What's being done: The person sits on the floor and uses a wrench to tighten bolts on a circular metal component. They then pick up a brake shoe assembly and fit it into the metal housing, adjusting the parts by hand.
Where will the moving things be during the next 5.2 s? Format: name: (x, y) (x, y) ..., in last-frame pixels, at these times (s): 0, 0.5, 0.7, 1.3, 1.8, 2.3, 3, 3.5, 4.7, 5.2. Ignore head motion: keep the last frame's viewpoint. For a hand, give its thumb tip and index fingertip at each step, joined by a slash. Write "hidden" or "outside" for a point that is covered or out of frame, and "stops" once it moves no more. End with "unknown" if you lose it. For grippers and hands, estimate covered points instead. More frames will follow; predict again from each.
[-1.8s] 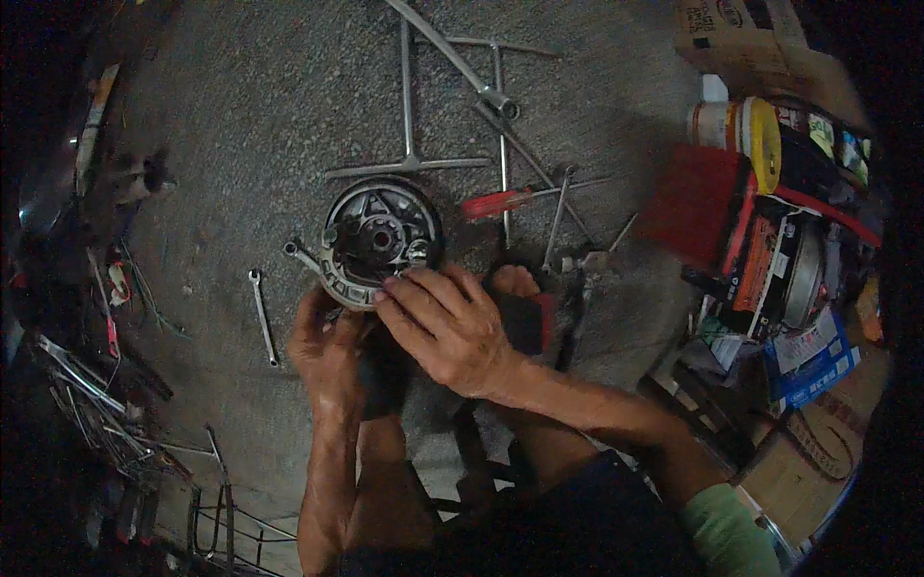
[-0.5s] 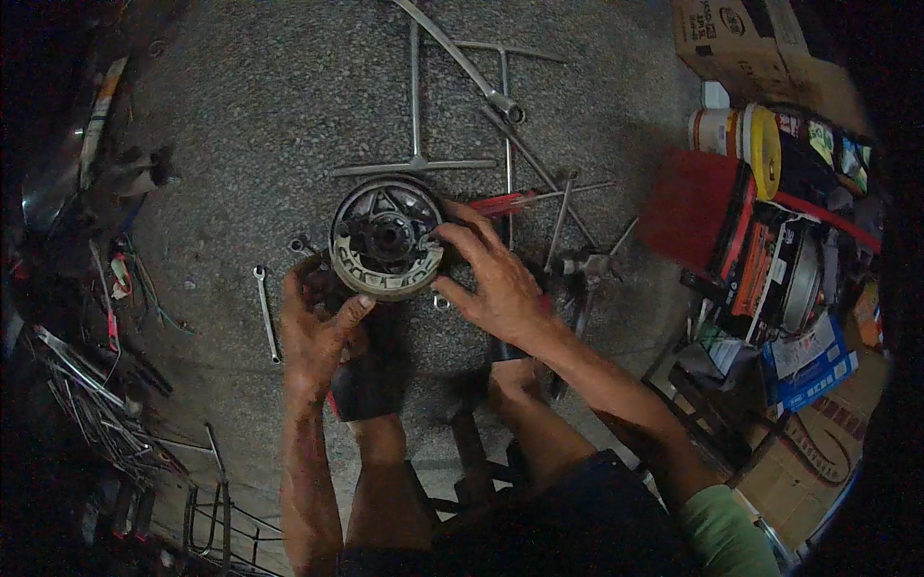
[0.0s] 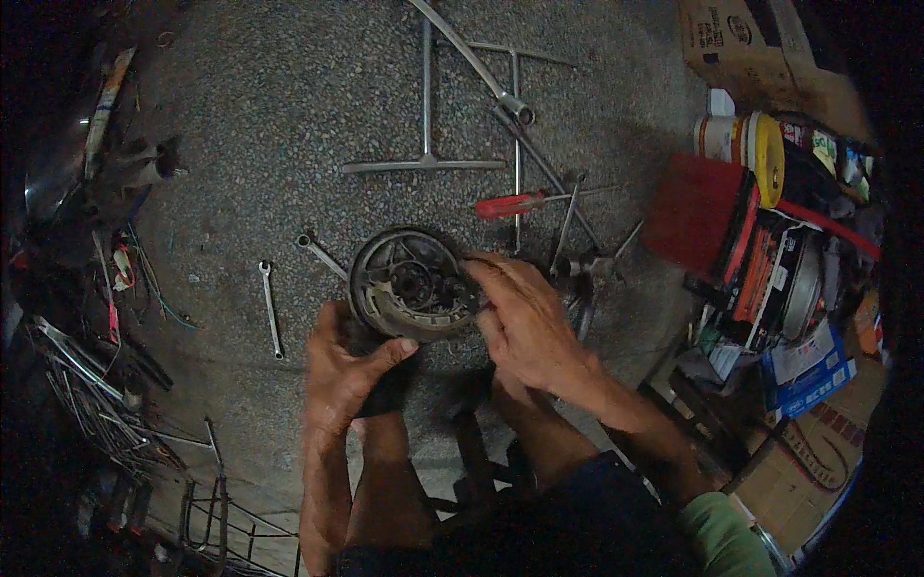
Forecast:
round metal brake backing plate with lever: (411, 281) (415, 280) (422, 277) (422, 275) (410, 288) (384, 318) (382, 320) (386, 330) (387, 328) (390, 323)
brake shoe assembly: (417, 304) (415, 299) (425, 293) (428, 284) (403, 281) (373, 305) (379, 310) (382, 310) (389, 312) (390, 315)
left hand: (412, 343)/(373, 309) (430, 334)/(359, 264) (441, 333)/(379, 252) (450, 326)/(399, 260) (404, 299)/(357, 248) (382, 330)/(342, 273) (378, 348)/(344, 278) (379, 339)/(358, 284) (381, 356)/(344, 284) (382, 361)/(350, 282)
right hand: (469, 311)/(468, 265) (410, 321)/(431, 283) (410, 313)/(436, 288) (410, 270)/(440, 272) (352, 229)/(407, 242) (333, 258)/(379, 258) (367, 280)/(400, 273) (357, 287)/(386, 264) (360, 269)/(375, 256) (368, 268)/(386, 259)

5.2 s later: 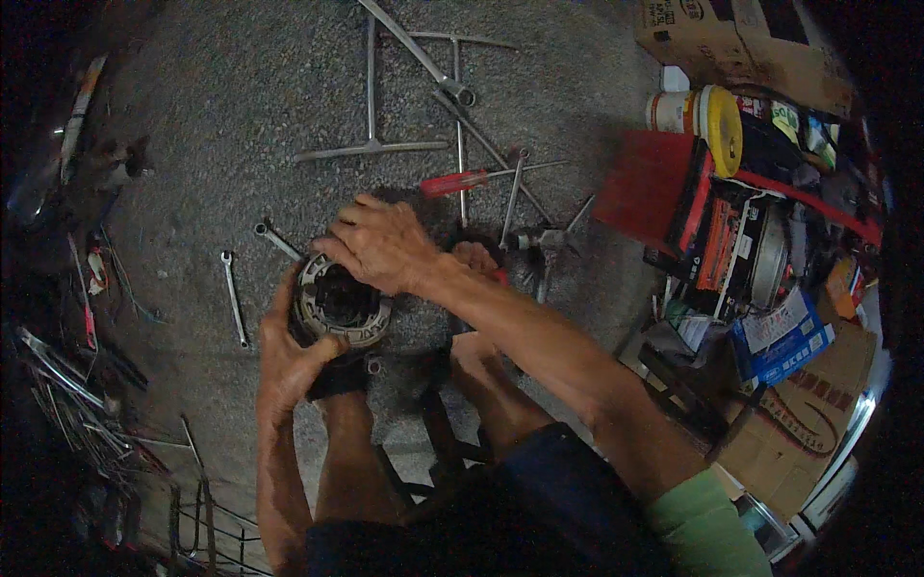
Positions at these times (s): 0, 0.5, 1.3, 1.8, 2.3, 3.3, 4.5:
round metal brake backing plate with lever: (344, 303) (339, 304) (348, 262) (358, 269) (334, 292) (373, 265) (350, 240)
brake shoe assembly: (344, 296) (341, 301) (324, 281) (333, 282) (298, 292) (336, 271) (347, 232)
left hand: (337, 340)/(305, 267) (330, 341)/(299, 266) (316, 349)/(271, 271) (266, 290)/(310, 277) (279, 317)/(307, 301) (280, 296)/(326, 276) (368, 290)/(301, 238)
right hand: (321, 251)/(338, 243) (333, 235)/(343, 227) (352, 324)/(396, 238) (387, 318)/(391, 259) (386, 346)/(387, 336) (425, 349)/(435, 340) (530, 283)/(545, 272)

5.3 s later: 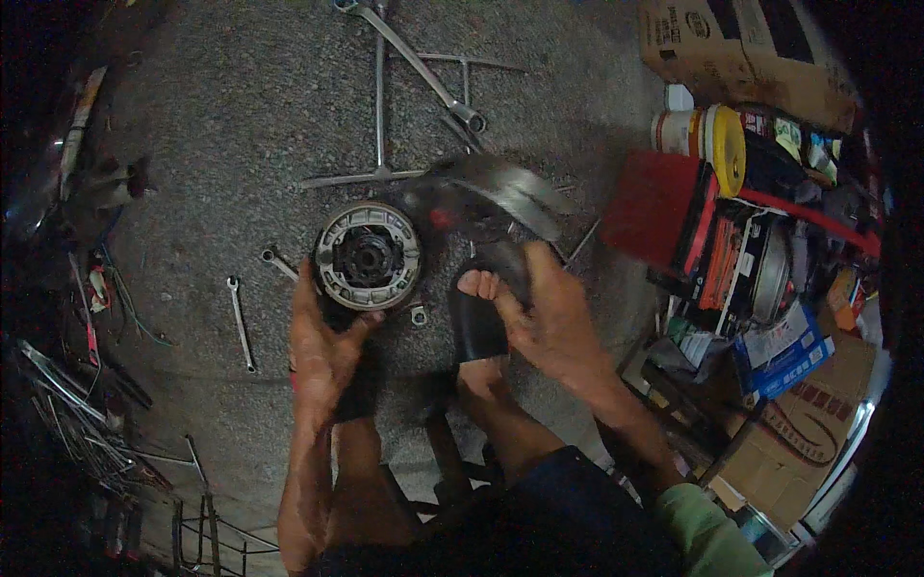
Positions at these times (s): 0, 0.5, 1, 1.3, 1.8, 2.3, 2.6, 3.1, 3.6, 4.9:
round metal brake backing plate with lever: (368, 263) (372, 264) (374, 258) (372, 262) (373, 262) (373, 263) (375, 261) (398, 297) (386, 308) (361, 283)
brake shoe assembly: (367, 257) (372, 258) (375, 251) (375, 256) (375, 256) (374, 257) (372, 260) (365, 293) (343, 303) (318, 279)
claw hammer: (504, 252) (390, 249) (415, 308) (483, 309) (467, 254) (486, 274) (574, 300) (544, 307) stops
left hand: (378, 315)/(314, 258) (385, 315)/(324, 253) (382, 313)/(330, 259) (383, 317)/(318, 262) (378, 318)/(316, 262) (382, 316)/(320, 265) (345, 282)/(310, 281) (315, 307)/(352, 303) (296, 307)/(346, 296) (251, 310)/(305, 296)
right hand: (498, 285)/(518, 264) (432, 297)/(438, 270) (449, 342)/(454, 307) (503, 356)/(509, 310) (480, 315)/(494, 286) (487, 327)/(500, 289) (558, 333)/(566, 329) (524, 346)/(520, 339) (417, 401)/(405, 398) (407, 302)/(391, 352)

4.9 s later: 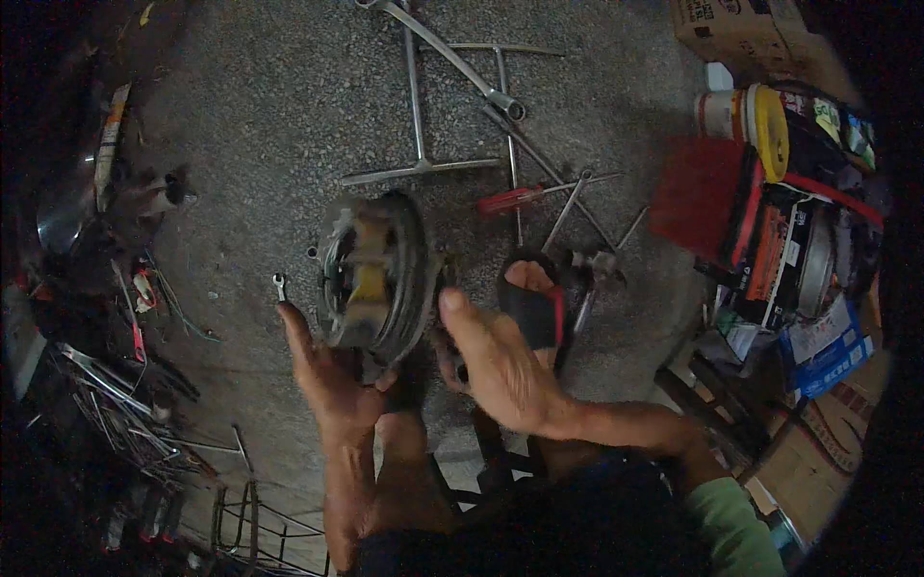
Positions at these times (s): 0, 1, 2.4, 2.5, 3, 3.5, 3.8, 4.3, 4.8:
round metal brake backing plate with lever: (404, 280) (398, 267) (379, 258) (376, 259) (424, 273) (417, 270) (400, 266) (418, 272) (414, 265)
brake shoe assembly: (361, 277) (426, 249) (352, 241) (348, 241) (394, 261) (389, 268) (373, 270) (391, 273) (386, 266)
left hand: (297, 309)/(350, 293) (409, 315)/(390, 283) (315, 303)/(348, 302) (310, 303)/(347, 301) (389, 322)/(391, 305) (425, 327)/(397, 309) (430, 311)/(402, 290) (444, 324)/(420, 299) (441, 321)/(418, 297)
right hand: (449, 299)/(436, 347) (396, 268)/(424, 270) (442, 272)/(438, 312) (427, 280)/(417, 323) (464, 295)/(464, 315) (428, 306)/(444, 313) (419, 308)/(439, 299) (439, 319)/(448, 307) (443, 293)/(448, 315)

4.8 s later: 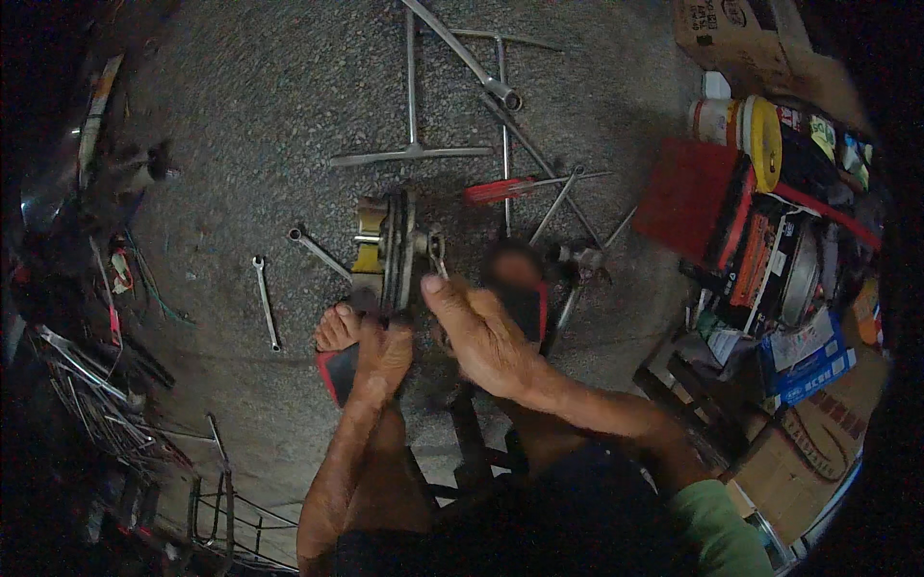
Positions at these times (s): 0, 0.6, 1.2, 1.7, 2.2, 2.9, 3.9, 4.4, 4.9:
round metal brake backing plate with lever: (400, 251) (382, 250) (412, 243) (401, 249) (379, 246) (411, 254) (437, 283) (426, 272) (411, 297)
brake shoe assembly: (370, 251) (352, 254) (388, 239) (366, 248) (345, 245) (408, 243) (470, 293) (454, 284) (415, 324)
left hand: (424, 310)/(401, 285) (414, 310)/(395, 286) (418, 296)/(397, 279) (405, 321)/(355, 304) (391, 319)/(350, 302) (414, 311)/(364, 289) (413, 332)/(404, 298) (401, 320)/(386, 287) (416, 365)/(370, 303)
right hand: (430, 280)/(432, 304) (404, 291)/(421, 291) (453, 269)/(453, 257) (431, 305)/(452, 288) (404, 300)/(427, 286) (454, 308)/(466, 298) (496, 258)/(482, 230) (483, 274)/(463, 218) (440, 334)/(434, 261)

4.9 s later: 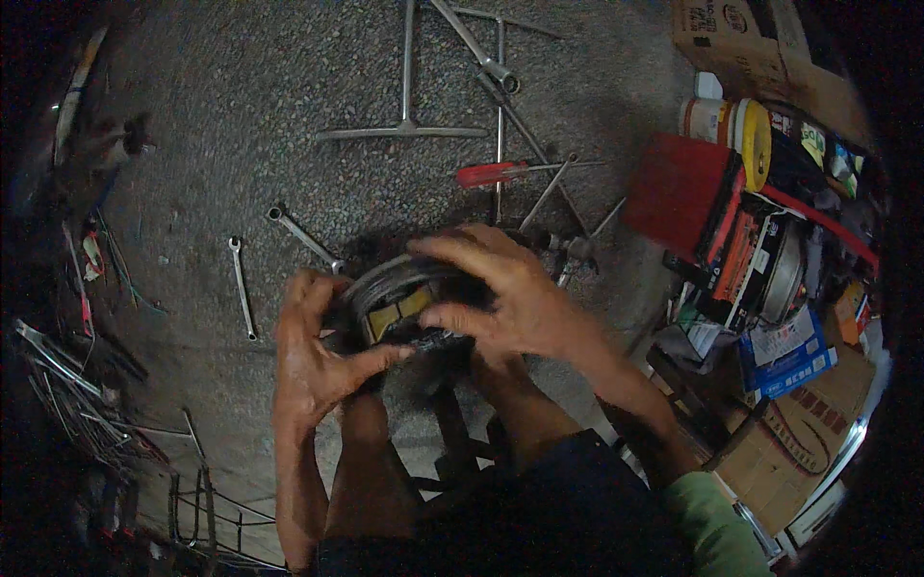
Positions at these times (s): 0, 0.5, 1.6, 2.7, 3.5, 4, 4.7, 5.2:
round metal brake backing plate with lever: (399, 281) (400, 319) (386, 251) (370, 264) (398, 255) (352, 258) (368, 253) (358, 248)
brake shoe assembly: (403, 310) (415, 351) (406, 236) (371, 233) (373, 241) (318, 250) (333, 247) (327, 242)
left hand: (403, 354)/(354, 288) (418, 376)/(375, 326) (339, 243)/(357, 278) (308, 259)/(342, 264) (331, 294)/(342, 289) (315, 296)/(351, 291) (315, 290)/(357, 300) (310, 283)/(341, 284)
right hand: (430, 321)/(425, 243) (415, 303)/(423, 283) (392, 278)/(415, 267) (398, 230)/(433, 203) (450, 289)/(447, 318) (371, 306)/(408, 300) (402, 314)/(417, 294) (393, 290)/(412, 272)

